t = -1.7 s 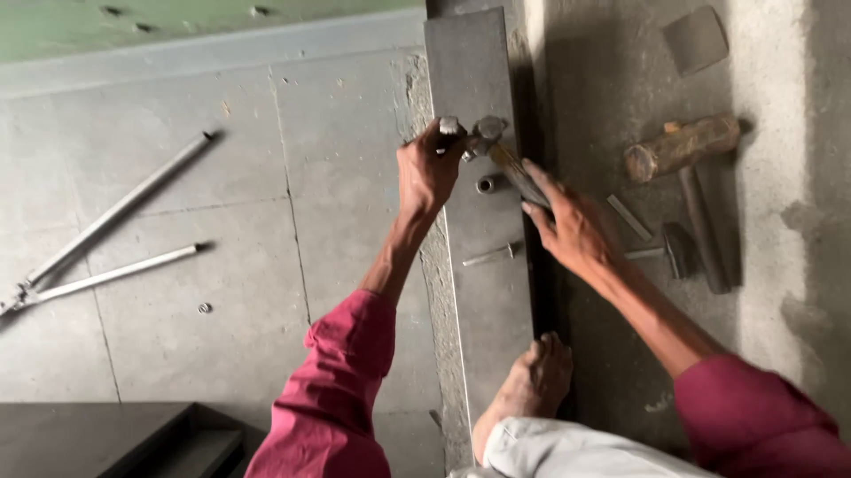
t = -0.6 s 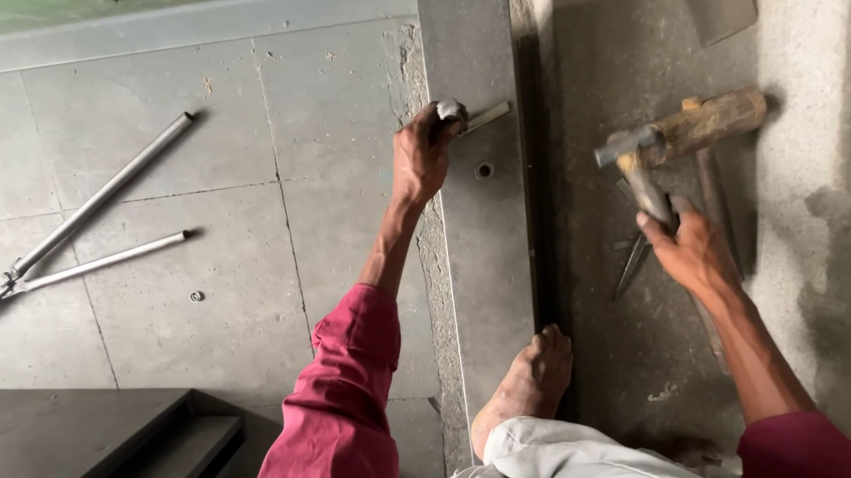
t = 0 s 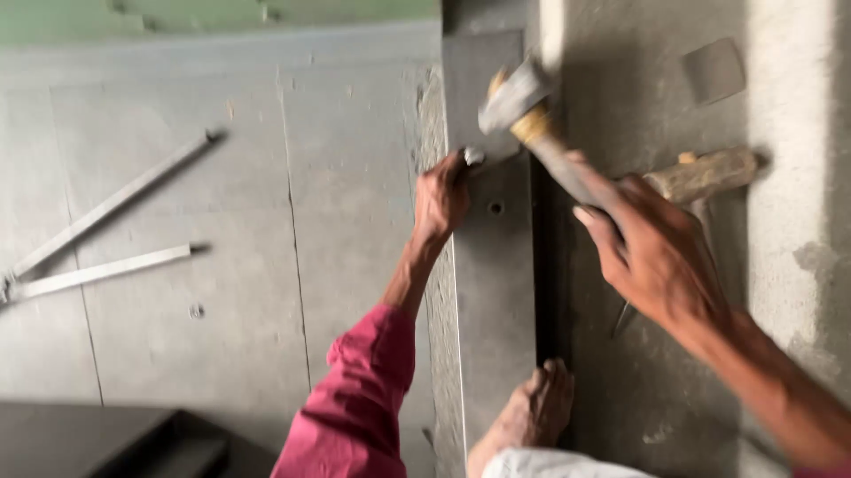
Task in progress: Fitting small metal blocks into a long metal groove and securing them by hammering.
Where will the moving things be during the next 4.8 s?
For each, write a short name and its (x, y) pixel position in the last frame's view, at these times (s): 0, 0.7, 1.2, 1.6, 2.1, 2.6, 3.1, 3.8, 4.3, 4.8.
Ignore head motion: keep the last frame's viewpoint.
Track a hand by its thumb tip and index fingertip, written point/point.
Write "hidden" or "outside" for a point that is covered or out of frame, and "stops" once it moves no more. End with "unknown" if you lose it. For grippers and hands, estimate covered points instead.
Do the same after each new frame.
small steel hammer with wooden handle: (578, 179) (663, 241) (627, 233) (552, 196) (561, 171) (567, 185) (558, 190) (535, 164) (603, 209) (715, 263)
short steel punch with flared head: (471, 159) (496, 209) (520, 305) (520, 305) (520, 305) (520, 305) (520, 305) (520, 305) (520, 305) (480, 154)
small flat metal strip with hole: (499, 157) (499, 157) (485, 134) (487, 138) (478, 124) (490, 143) (484, 131) (480, 130) (488, 120) (488, 120)
left hand: (464, 164)/(471, 150) (491, 239)/(487, 205) (488, 114)/(445, 111) (486, 103)/(467, 111) (486, 101)/(459, 105) (477, 120)/(477, 94) (485, 108)/(444, 107) (482, 104)/(441, 103) (484, 194)/(477, 177) (456, 174)/(479, 154)
right hand: (580, 204)/(571, 145) (652, 251)/(657, 209) (623, 253)/(646, 205) (561, 215)/(562, 181) (584, 198)/(586, 181) (578, 201)/(578, 158) (559, 213)/(561, 179) (554, 195)/(543, 160) (617, 225)/(609, 186) (723, 290)/(725, 261)

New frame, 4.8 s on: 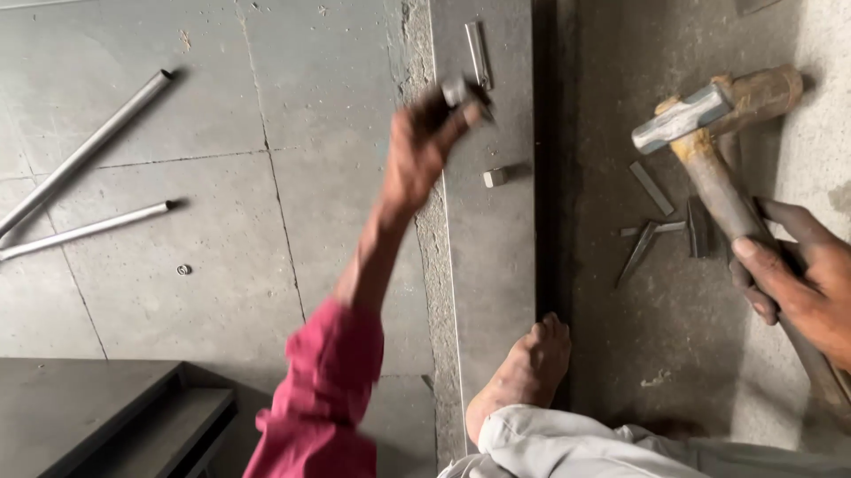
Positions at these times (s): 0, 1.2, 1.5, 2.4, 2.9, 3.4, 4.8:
small steel hammer with wooden handle: (734, 219) (770, 182) (612, 124) (612, 159) (574, 166) (592, 177) (538, 168)
short steel punch with flared head: (464, 97) (488, 69) (483, 76) (477, 241) stops
small flat metal strip with hole: (477, 54) (477, 54) (477, 54) (477, 54) (494, 59) (498, 63) (465, 105)
left hand: (437, 122)/(465, 96) (477, 82)/(483, 61) (472, 98)/(481, 75) (480, 73)/(410, 26) (504, 38)/outside (476, 19)/(480, 29) (468, 85)/(458, 105)
right hand: (741, 250)/(746, 217) (687, 176)/(695, 143) (602, 169)/(630, 129) (624, 191)/(630, 136) (575, 193)/(574, 149) (596, 205)/(602, 162) (554, 204)/(553, 161)

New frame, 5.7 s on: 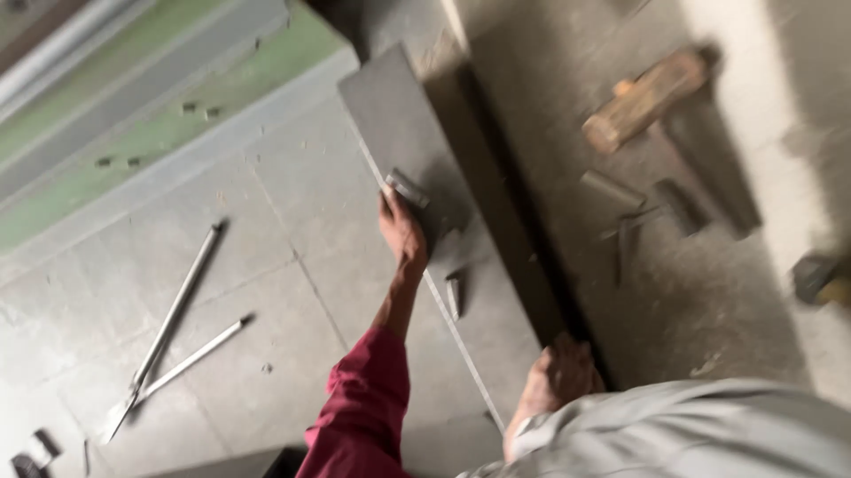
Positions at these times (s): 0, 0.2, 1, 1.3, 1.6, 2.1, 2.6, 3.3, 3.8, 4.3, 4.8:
small steel hammer with wooden handle: hidden hidden (713, 346) (713, 346) (713, 346) (713, 346) (713, 346) (713, 346) (746, 338) (627, 323) (563, 322)
long tapered steel punch: (621, 250) (621, 250) (621, 250) (621, 251) (620, 259) (497, 287) (383, 228) (458, 242) (441, 230) (457, 233) (456, 241)
short steel punch with flared head: (453, 295) (453, 295) (277, 225) hidden hidden hidden (520, 348) stops
small flat metal strip with hole: (407, 189) (407, 189) (407, 189) (407, 189) (407, 189) (392, 184) (454, 225) (455, 248) (455, 248) (455, 248) (447, 249)
small steel hex nut: (449, 240) (449, 240) (449, 240) (454, 228) (474, 266) (459, 251) (442, 234) hidden hidden hidden hidden
left hand: (389, 188)/(398, 185) (403, 224)/(392, 220) (416, 277)/(394, 252) (472, 253)/(462, 231) (484, 263)/(467, 243) (492, 282)/(475, 257) (392, 231)/(389, 224) (436, 249)/(446, 242) (436, 245)/(436, 244) (447, 249)/(449, 242) (442, 252)/(443, 244)

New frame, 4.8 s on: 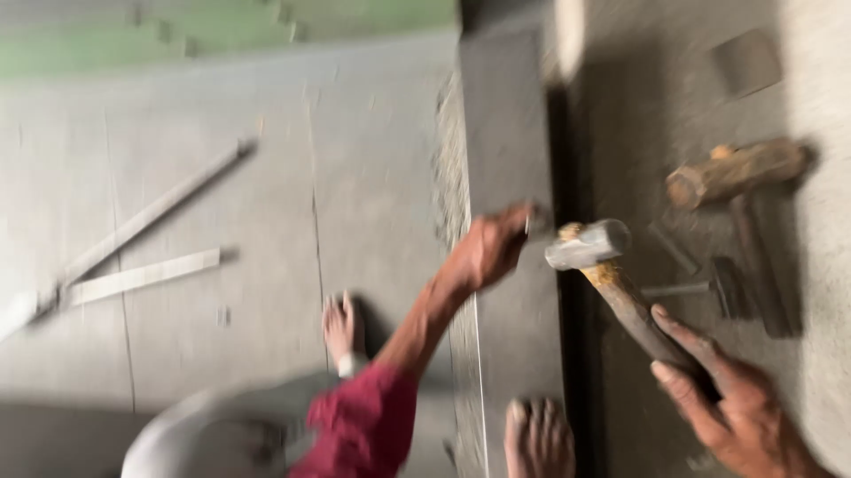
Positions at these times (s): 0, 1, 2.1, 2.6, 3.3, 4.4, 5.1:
small steel hammer with wooden handle: (652, 335) (552, 381) (552, 381) (629, 341) (608, 360) (555, 417) (555, 417)
long tapered steel punch: (535, 223) (482, 185) (530, 196) (530, 211) (459, 154) (536, 307) (711, 355)
small flat metal strip with hole: (543, 220) (521, 220) (554, 205) (554, 205) (554, 205) (571, 155) (535, 227)
left hand: (529, 224)/(539, 214) (500, 181)/(508, 186) (531, 215)/(531, 207) (534, 210)/(527, 210) (486, 160)/(495, 158) (541, 309)/(528, 289) (524, 241)/(475, 217)
right hand: (649, 368)/(643, 316) (544, 219)/(540, 215) (581, 401)/(579, 384) (645, 378)/(630, 330) (618, 377)/(606, 336) (558, 190)/(566, 190) (697, 350)/(704, 358)

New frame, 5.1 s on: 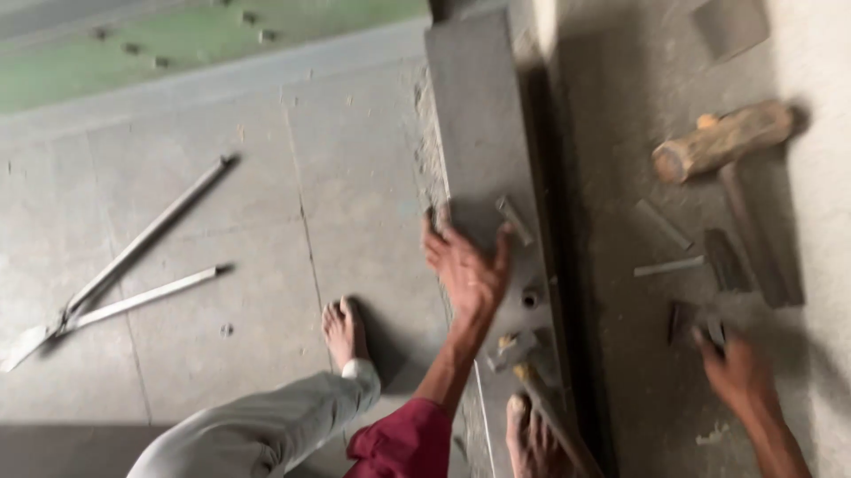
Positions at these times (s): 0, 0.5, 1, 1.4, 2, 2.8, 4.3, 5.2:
small steel hammer with wooden handle: (551, 418) (551, 418) (551, 418) (551, 418) (551, 418) (551, 418) (601, 313) (594, 378)
long tapered steel punch: (713, 332) (738, 368) stops
small flat metal strip with hole: (515, 220) (438, 180) (485, 207) (481, 208) (479, 209) (482, 211) (471, 210) (512, 291)
small metal pin: hidden hidden hidden (512, 205) (497, 205) (492, 210) (487, 207) (523, 290)
left hand: (505, 236)/(453, 217) (438, 195)/(434, 193) (478, 224)/(478, 204) (471, 217)/(471, 200) (472, 213)/(468, 203) (489, 218)/(484, 206) (458, 200)/(438, 198) (507, 292)/(496, 304)
right hand: (697, 328)/(706, 336) outside outside (523, 204)/(523, 201) (498, 200)/(505, 197) (522, 297)/(550, 295) (608, 330)/(610, 281) (609, 394)/(610, 352)

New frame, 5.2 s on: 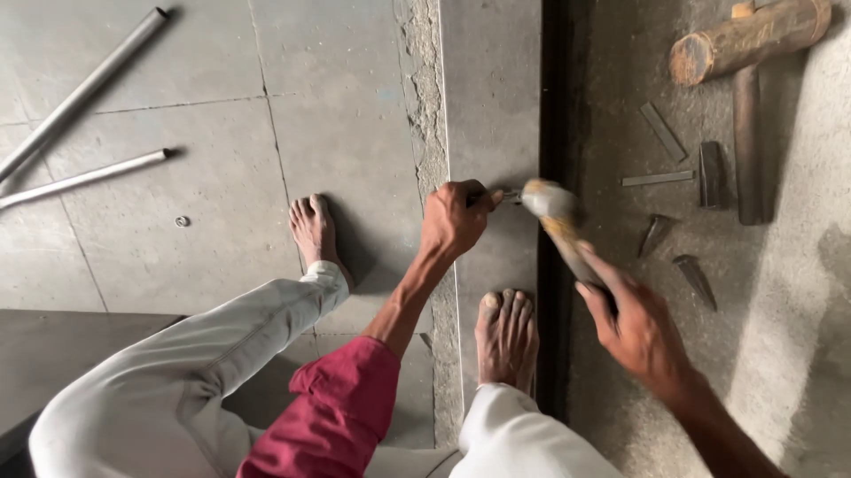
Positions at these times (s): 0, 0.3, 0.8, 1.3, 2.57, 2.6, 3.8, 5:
small steel hammer with wooden handle: (589, 272) (627, 279) (544, 215) (599, 244) (596, 289) (604, 295) (642, 276) (585, 245)
small flat metal strip with hole: (503, 197) (492, 178) (470, 157) (486, 168) (509, 204) (513, 203) (485, 117) (454, 160)
small metal pin: (515, 195) (512, 174) (508, 172) (503, 170) (525, 201) (528, 200) (504, 113) (474, 163)
left hand: (498, 195)/(484, 209) (478, 178)/(477, 191) (452, 173)/(462, 160) (467, 173)/(468, 168) (494, 201)/(488, 210) (501, 198)/(495, 207) (476, 123)/(480, 112) (435, 160)/(439, 150)
right hand: (595, 294)/(604, 253) (618, 292)/(626, 246) (553, 230)/(555, 190) (590, 251)/(595, 206) (587, 307)/(592, 269) (596, 310)/(603, 270) (626, 276)/(641, 239) (583, 245)/(598, 199)

